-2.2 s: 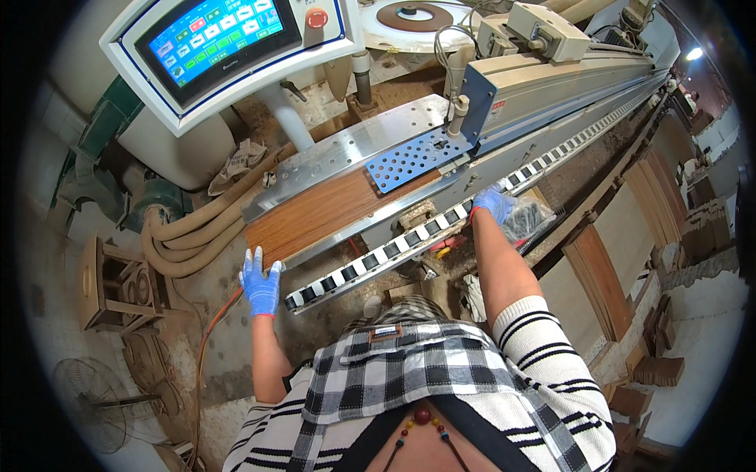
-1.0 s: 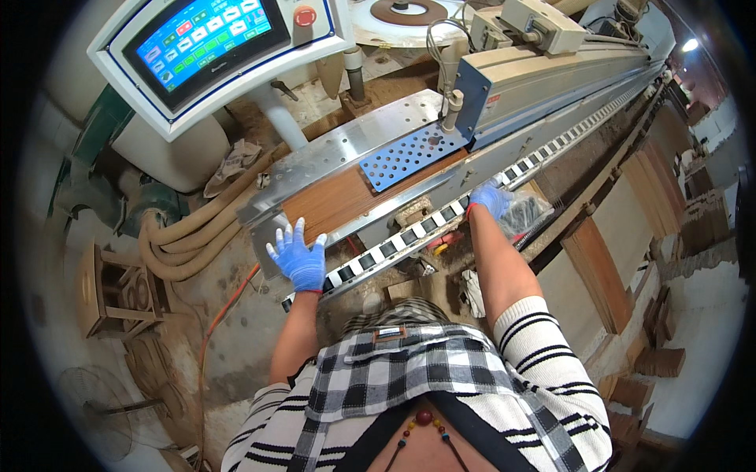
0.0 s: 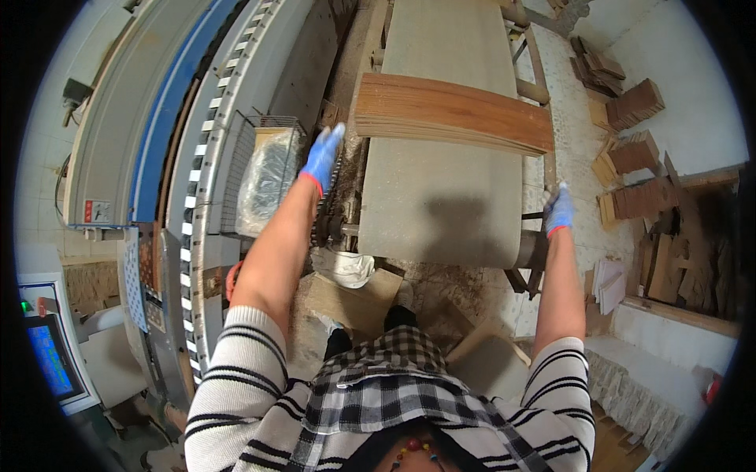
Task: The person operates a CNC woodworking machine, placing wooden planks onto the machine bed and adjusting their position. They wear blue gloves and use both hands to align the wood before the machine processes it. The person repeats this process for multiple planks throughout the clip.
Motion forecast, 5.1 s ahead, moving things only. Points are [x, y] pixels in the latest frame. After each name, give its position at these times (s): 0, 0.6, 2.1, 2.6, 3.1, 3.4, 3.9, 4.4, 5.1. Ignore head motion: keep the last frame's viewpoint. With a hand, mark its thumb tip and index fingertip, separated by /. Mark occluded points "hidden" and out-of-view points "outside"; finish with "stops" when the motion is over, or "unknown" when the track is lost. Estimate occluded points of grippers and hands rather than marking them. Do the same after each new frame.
stack of brown wooden planks: [456, 112] [450, 111] [133, 352] [145, 332] [140, 329] stops
brown wood-grain plank: hidden hidden hidden hidden [161, 340] [220, 386] [189, 326] [186, 320] [190, 272]
left hand: [340, 129]/[328, 133] [361, 92]/[366, 100] [150, 429]/[156, 414] [146, 410]/[157, 398] [178, 444]/[178, 434] [228, 466]/[225, 456] [204, 404]/[191, 406] [201, 398]/[191, 402] [182, 352]/[168, 352]
right hand: [560, 180]/[551, 183] [549, 119]/[537, 123] [85, 267]/[99, 258] [113, 237]/[127, 228] [127, 313]/[121, 289] [185, 346]/[179, 331] [215, 211]/[216, 196] [222, 165]/[254, 155] [229, 174]/[254, 159]

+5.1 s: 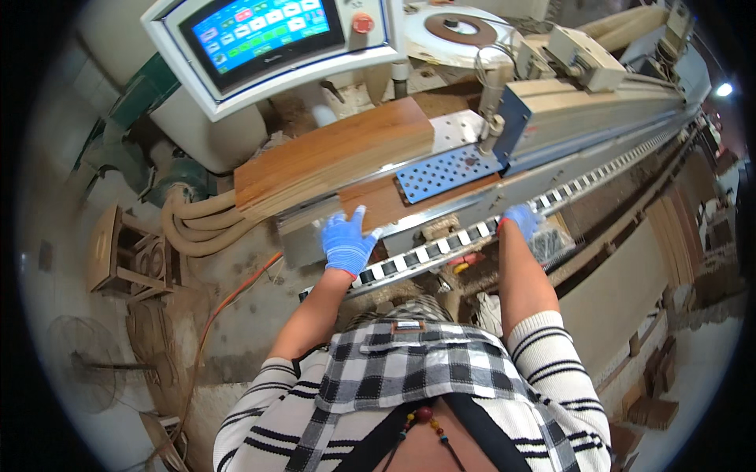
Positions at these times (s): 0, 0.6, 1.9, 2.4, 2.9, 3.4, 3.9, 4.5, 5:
brown wood-grain plank: [413, 194] [479, 185] hidden hidden hidden hidden hidden hidden hidden
brown wood-grain plank: hidden [331, 146] [363, 210] [362, 212] [362, 211] [362, 211] [381, 205] [396, 200] [436, 188]
left hand: [373, 227]/[356, 208] [334, 177]/[326, 125] [357, 241]/[340, 213] [296, 260]/[280, 244] [294, 259]/[279, 244] [295, 259]/[280, 244] [318, 251]/[307, 237] [348, 240]/[337, 227] [336, 180]/[318, 137]

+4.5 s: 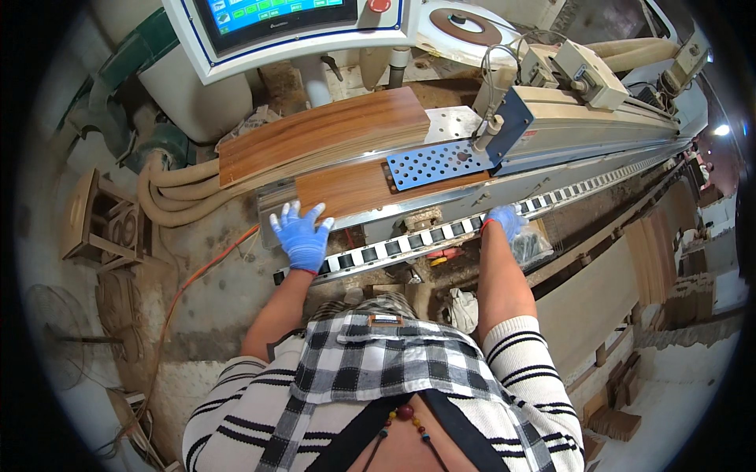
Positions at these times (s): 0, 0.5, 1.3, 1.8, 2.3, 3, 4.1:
brown wood-grain plank: [384, 185] [426, 179] [426, 179] hidden hidden hidden hidden
brown wood-grain plank: hidden [326, 128] [291, 232] [342, 196] [342, 192] [343, 195] [356, 191]
left hand: [330, 221]/[320, 206] [325, 158]/[313, 112] [285, 272]/[270, 218] [350, 217]/[342, 184] [283, 237]/[261, 213] [276, 235]/[255, 216] [293, 231]/[276, 211]

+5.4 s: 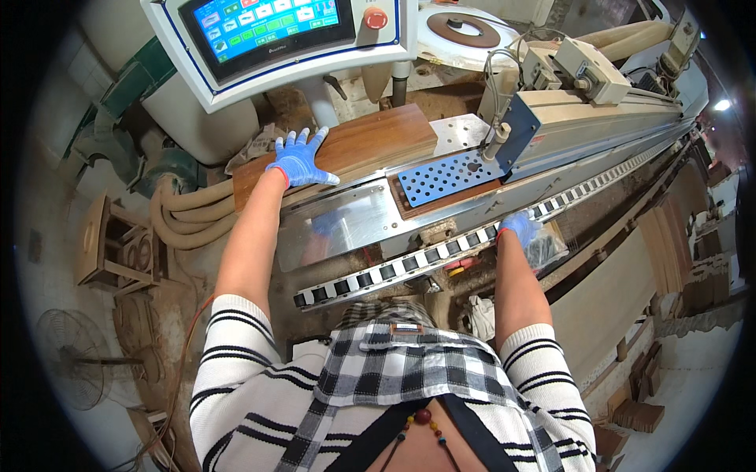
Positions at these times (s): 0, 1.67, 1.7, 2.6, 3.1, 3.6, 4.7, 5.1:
brown wood-grain plank: [331, 147] [359, 212] [357, 211] [355, 211] [356, 213] [357, 213] [432, 195] [432, 195]
left hand: [337, 182]/[324, 129] [331, 248]/[305, 217] [323, 251]/[296, 223] [294, 258]/[269, 241] [291, 258]/[268, 241] [293, 256]/[271, 241] [336, 180]/[318, 136] [329, 188]/[315, 136]

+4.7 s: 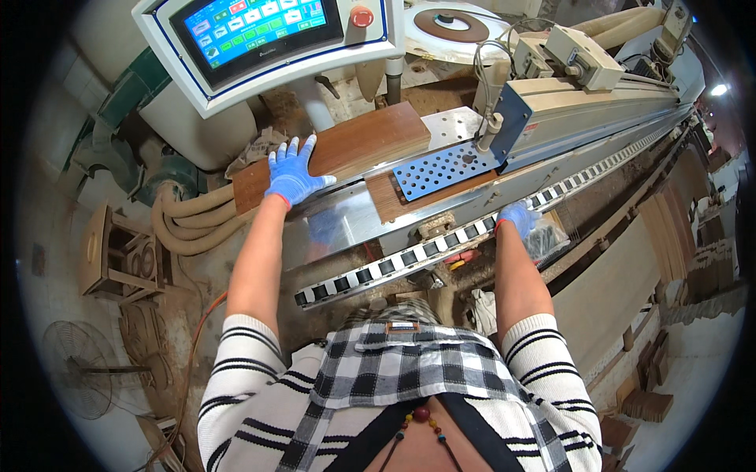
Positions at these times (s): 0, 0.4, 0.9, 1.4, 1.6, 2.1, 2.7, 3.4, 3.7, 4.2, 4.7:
brown wood-grain plank: [331, 149] [326, 155] [307, 252] [354, 212] [357, 208] [358, 207] [359, 209] [358, 209] [359, 210] [389, 197] [425, 191]
left hand: [331, 179]/[312, 136] [325, 187]/[309, 136] [300, 292]/[278, 240] [362, 236]/[347, 204] [365, 233]/[346, 202] [302, 256]/[276, 238] [300, 255]/[275, 238] [300, 255]/[275, 238] [301, 254]/[276, 238] [337, 239]/[314, 221] [343, 190]/[325, 154]

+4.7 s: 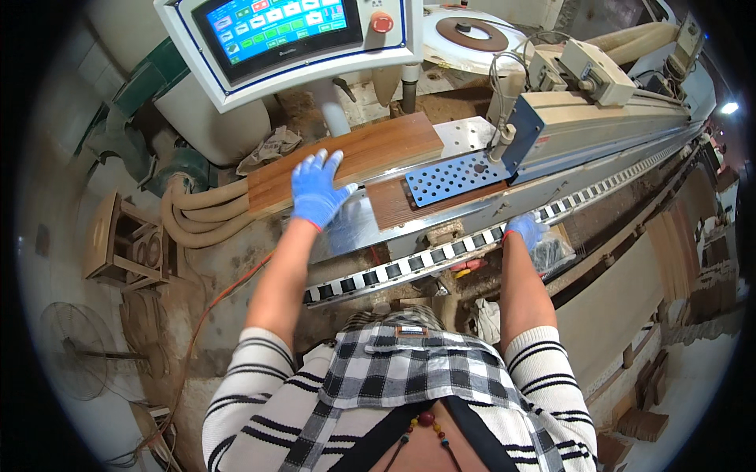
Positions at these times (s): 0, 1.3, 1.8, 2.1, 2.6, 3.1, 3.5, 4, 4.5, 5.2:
brown wood-grain plank: [345, 155] [354, 228] [365, 214] [364, 215] [365, 214] [367, 214] [368, 213] [386, 211] [413, 200] [478, 193]
left hand: [354, 193]/[338, 156] [355, 256]/[346, 218] [330, 248]/[306, 221] [306, 256]/[280, 236] unknown

